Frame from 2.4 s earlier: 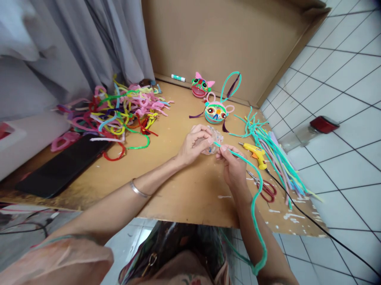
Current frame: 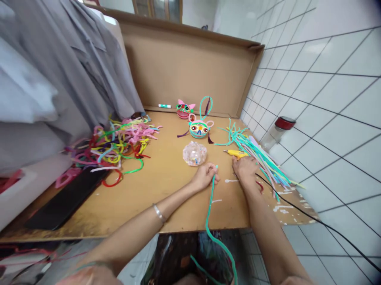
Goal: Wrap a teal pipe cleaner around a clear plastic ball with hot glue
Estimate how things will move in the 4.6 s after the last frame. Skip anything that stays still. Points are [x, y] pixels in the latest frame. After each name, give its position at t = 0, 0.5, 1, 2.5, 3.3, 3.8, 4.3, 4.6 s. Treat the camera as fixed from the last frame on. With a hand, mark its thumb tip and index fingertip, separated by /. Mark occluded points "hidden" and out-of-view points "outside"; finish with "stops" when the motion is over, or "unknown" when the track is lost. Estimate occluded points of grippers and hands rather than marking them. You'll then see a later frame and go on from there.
long teal pipe cleaner: [208, 230] [210, 231] [206, 223] [219, 214] [223, 206] stops
yellow hot glue gun: [239, 154] [240, 147] [232, 148] [231, 147] [224, 150] stops
left hand: [221, 169]/[215, 172] [219, 167]/[215, 169] [206, 163]/[206, 165] [209, 154]/[207, 152] stops
right hand: [235, 157]/[245, 158] [238, 153]/[243, 153] [228, 150]/[227, 150] [225, 153]/[231, 156] [220, 157]/[226, 157] stops

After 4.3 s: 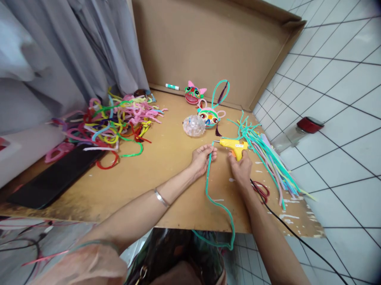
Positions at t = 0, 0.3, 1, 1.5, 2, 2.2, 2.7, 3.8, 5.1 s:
long teal pipe cleaner: [224, 208] [225, 209] [224, 208] [225, 209] [225, 210] [225, 210] [225, 210] [225, 210] [230, 213]
yellow hot glue gun: [235, 146] [234, 146] [234, 146] [234, 146] [234, 147] [239, 146] [238, 146] [235, 146] [256, 160]
right hand: [230, 153]/[236, 155] [229, 154]/[235, 157] [230, 153]/[236, 156] [229, 154]/[235, 157] [229, 154]/[235, 156] [233, 153]/[238, 157] [232, 153]/[238, 157] [230, 153]/[235, 156] [232, 155]/[237, 147]

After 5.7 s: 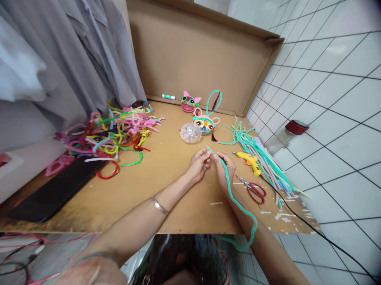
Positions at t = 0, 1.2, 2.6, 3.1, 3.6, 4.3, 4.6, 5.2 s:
long teal pipe cleaner: [245, 212] [247, 215] hidden [235, 201] [240, 203] [240, 208] [241, 207] [223, 199]
clear plastic ball: [191, 133] [191, 133] [193, 135] [200, 145] [200, 147] [200, 148] [198, 148] [201, 150]
left hand: [215, 152]/[208, 153] [215, 151]/[210, 153] [188, 130]/[186, 128] [196, 153]/[194, 137] [196, 156]/[195, 139] [207, 159]/[195, 137] [204, 157]/[195, 138] [204, 160]/[200, 141]

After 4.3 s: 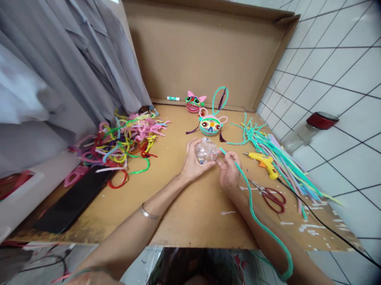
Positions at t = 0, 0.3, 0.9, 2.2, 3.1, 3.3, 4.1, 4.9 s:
long teal pipe cleaner: [256, 220] [256, 219] [236, 210] [228, 206] [225, 204] [223, 205] [229, 206] [232, 208]
clear plastic ball: [207, 152] [205, 152] [208, 154] [219, 162] stops
left hand: [215, 164]/[201, 141] [212, 161]/[202, 142] [212, 164]/[207, 145] [221, 170]/[217, 148] [213, 157]/[213, 151] [212, 156]/[213, 152] [222, 165]/[214, 148] [222, 170]/[214, 148]
right hand: [225, 154]/[228, 157] [224, 154]/[226, 157] [225, 152]/[227, 153] [237, 153]/[237, 153] [235, 153]/[235, 154] [234, 154]/[234, 156] [236, 154]/[237, 155] [237, 154]/[238, 155]

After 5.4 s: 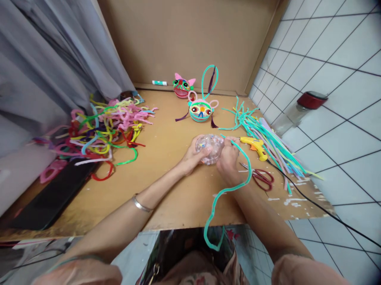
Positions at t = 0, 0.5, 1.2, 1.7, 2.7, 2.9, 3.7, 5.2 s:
clear plastic ball: [210, 149] [210, 146] [209, 144] [209, 145] [205, 142] [204, 143] [203, 148] [202, 148]
left hand: [212, 147]/[206, 136] [213, 151]/[205, 131] [216, 156]/[205, 128] [218, 160]/[206, 131] [213, 157]/[199, 128] [211, 157]/[199, 127] [209, 156]/[204, 131] [210, 157]/[203, 130]

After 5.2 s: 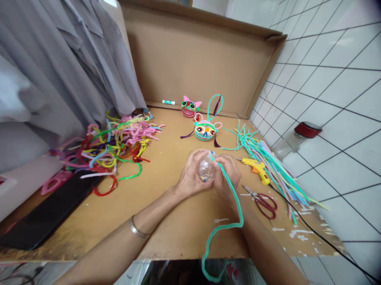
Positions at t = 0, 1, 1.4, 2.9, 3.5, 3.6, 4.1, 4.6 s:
long teal pipe cleaner: [228, 226] [226, 226] [227, 226] [227, 225] [224, 218] [227, 215] [228, 213] [215, 212]
clear plastic ball: [206, 169] [206, 170] [206, 170] [205, 170] [203, 166] [203, 166] [202, 164] [197, 160]
left hand: [213, 178]/[208, 152] [213, 180]/[213, 155] [214, 179]/[210, 155] [213, 180]/[213, 157] [209, 174]/[208, 154] [208, 174]/[208, 154] [207, 173]/[205, 152] [206, 168]/[198, 148]
right hand: [217, 163]/[213, 163] [216, 163]/[212, 162] [216, 162]/[212, 162] [215, 162]/[211, 163] [213, 162]/[209, 160] [214, 161]/[209, 162] [214, 163]/[206, 161] [204, 166]/[210, 152]

